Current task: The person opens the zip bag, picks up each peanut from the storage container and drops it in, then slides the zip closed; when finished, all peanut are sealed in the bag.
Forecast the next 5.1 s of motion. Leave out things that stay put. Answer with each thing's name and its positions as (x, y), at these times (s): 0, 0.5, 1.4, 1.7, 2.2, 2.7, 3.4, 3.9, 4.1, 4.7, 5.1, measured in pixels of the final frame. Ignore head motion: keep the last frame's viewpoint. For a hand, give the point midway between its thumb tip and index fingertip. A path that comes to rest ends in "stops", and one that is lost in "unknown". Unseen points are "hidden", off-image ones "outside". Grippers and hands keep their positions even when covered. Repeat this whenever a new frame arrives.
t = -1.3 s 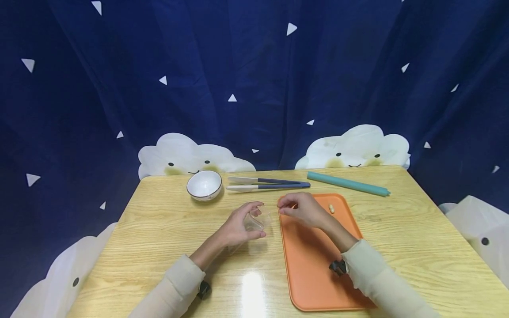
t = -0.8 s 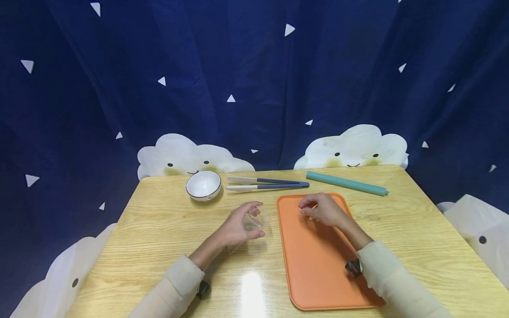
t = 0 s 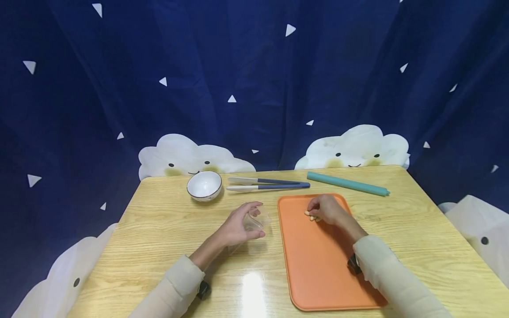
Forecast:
peanut in shell: (308, 213) (297, 208) hidden hidden hidden hidden hidden hidden hidden hidden hidden
peanut in shell: (313, 218) (313, 218) (313, 218) (313, 218) (313, 218) (313, 218) (305, 211) (279, 208) (269, 212) hidden hidden
right hand: (310, 213) (300, 209) (266, 214) (278, 209) (304, 210) (313, 217) (307, 210) (281, 207) (273, 212) (283, 210) (304, 208)

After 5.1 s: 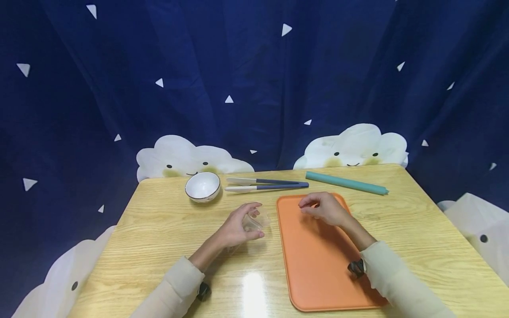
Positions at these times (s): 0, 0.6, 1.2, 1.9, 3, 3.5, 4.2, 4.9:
peanut in shell: hidden (317, 217) (312, 215) (283, 212) hidden hidden hidden hidden
right hand: (303, 208) (319, 215) (316, 215) (287, 212) (276, 213) (305, 204) (331, 202) (329, 208)

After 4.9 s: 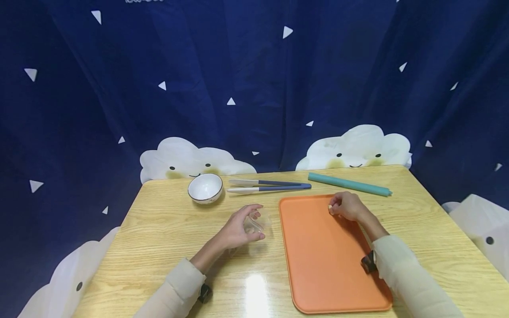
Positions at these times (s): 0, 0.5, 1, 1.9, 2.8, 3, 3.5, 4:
peanut in shell: (330, 208) (310, 207) (283, 212) hidden hidden hidden hidden hidden
left hand: (266, 219) (266, 219) (266, 220) (267, 219) (251, 213) (249, 212) stops
right hand: (332, 209) (314, 209) (286, 213) (268, 219) (274, 221) (272, 221) (271, 211) (273, 213)

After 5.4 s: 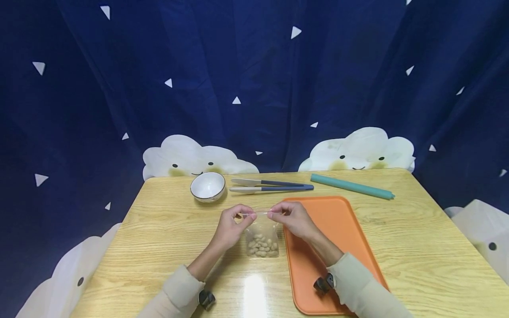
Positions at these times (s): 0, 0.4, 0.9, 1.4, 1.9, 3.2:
left hand: (258, 215) (261, 215) (263, 216) (259, 216) (251, 217) (243, 212)

